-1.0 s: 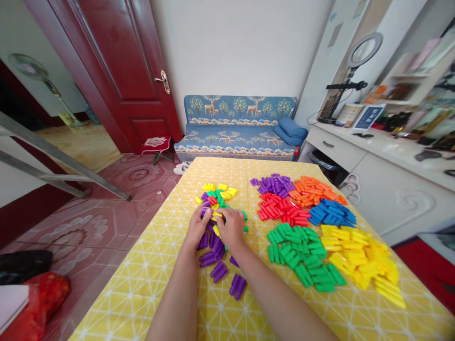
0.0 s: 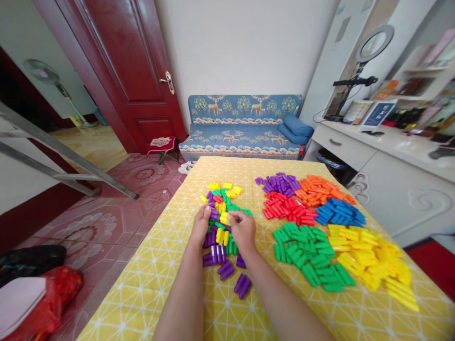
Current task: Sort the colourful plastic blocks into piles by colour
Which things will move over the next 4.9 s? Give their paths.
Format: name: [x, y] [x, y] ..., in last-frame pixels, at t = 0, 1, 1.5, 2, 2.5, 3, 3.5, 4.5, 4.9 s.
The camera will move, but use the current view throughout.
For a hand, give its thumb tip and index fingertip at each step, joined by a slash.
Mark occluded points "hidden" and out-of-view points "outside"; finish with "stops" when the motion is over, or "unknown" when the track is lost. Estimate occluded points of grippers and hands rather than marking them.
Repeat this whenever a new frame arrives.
yellow plastic block: [225, 219] [387, 237] [406, 258] hidden hidden hidden hidden hidden hidden
green plastic block: hidden [249, 224] [249, 224] [249, 224] [250, 227] [252, 230] [270, 228] [275, 232] [275, 232]
left hand: [211, 206]/[216, 207] [220, 211]/[220, 210] stops
right hand: [232, 215]/[231, 212] [397, 240]/[396, 238] [396, 248]/[400, 245] [261, 233]/[257, 222] [237, 220]/[234, 207] [247, 231]/[247, 223] [271, 221]/[269, 219] [233, 239]/[233, 219] [234, 239]/[229, 230]

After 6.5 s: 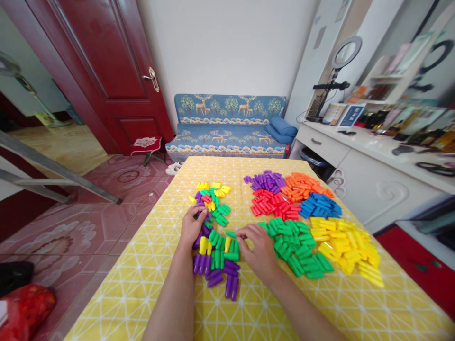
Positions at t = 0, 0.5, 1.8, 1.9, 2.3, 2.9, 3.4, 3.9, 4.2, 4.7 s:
yellow three-tube block: [205, 246] [205, 246] [205, 246] [205, 246] [205, 246] [205, 246] [205, 246] [201, 255] [204, 253] [220, 244]
yellow single-tube block: [227, 244] [227, 244] [227, 244] [227, 244] [225, 238] [224, 248] [228, 241] [210, 265] [204, 276] [208, 265]
right hand: [239, 239]/[235, 239] [220, 246]/[212, 225] [301, 265]/[296, 251] [275, 271]/[266, 257] [230, 251]/[225, 229] [227, 248]/[218, 242] [228, 245]/[225, 240] [210, 269]/[207, 262] [207, 279]/[204, 272] [223, 248]/[214, 242]

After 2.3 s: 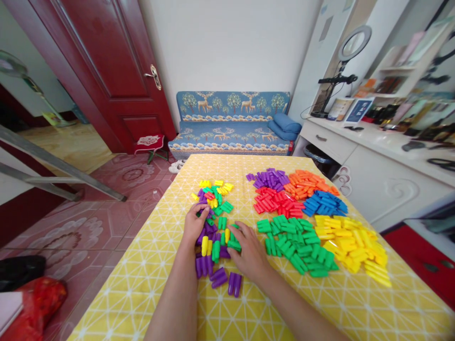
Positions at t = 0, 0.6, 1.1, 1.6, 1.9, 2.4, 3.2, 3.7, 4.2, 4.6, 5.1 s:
yellow three-tube block: [207, 246] [207, 246] [207, 246] [204, 251] [207, 249] [223, 241] [323, 216] [351, 226] hidden hidden hidden
yellow single-tube block: [227, 235] [227, 245] [231, 238] [213, 262] [208, 272] [212, 262] [217, 249] stops
left hand: [209, 208]/[210, 208] [209, 208]/[210, 208] [208, 208]/[210, 208] [208, 208]/[209, 208] [209, 208]/[210, 208] [209, 208]/[210, 208] [209, 208]/[210, 208] [209, 208]/[210, 208] [207, 206]/[209, 206] [216, 213]/[220, 218] [229, 224]/[231, 214]
right hand: [233, 248]/[228, 227] [230, 245]/[221, 238] [231, 242]/[228, 237] [213, 266]/[210, 259] [210, 275]/[208, 268] [226, 245]/[217, 239] [315, 223]/[326, 209] [345, 229]/[352, 221] [256, 238]/[255, 225] [227, 237]/[230, 220] [234, 231]/[230, 226]

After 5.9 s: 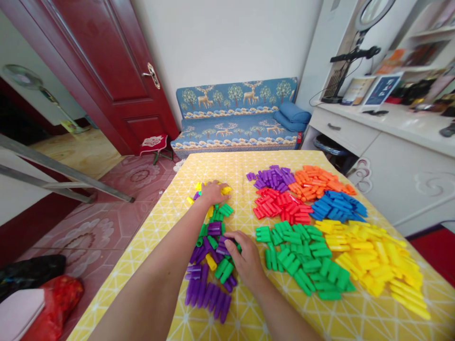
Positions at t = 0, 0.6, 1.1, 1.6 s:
bunch of mixed-colour blocks: [215, 201] [209, 206] [214, 210] [212, 212]
left hand: [231, 197]/[229, 186] [201, 192]/[201, 185] [216, 197]/[216, 194] [198, 211]/[195, 202]

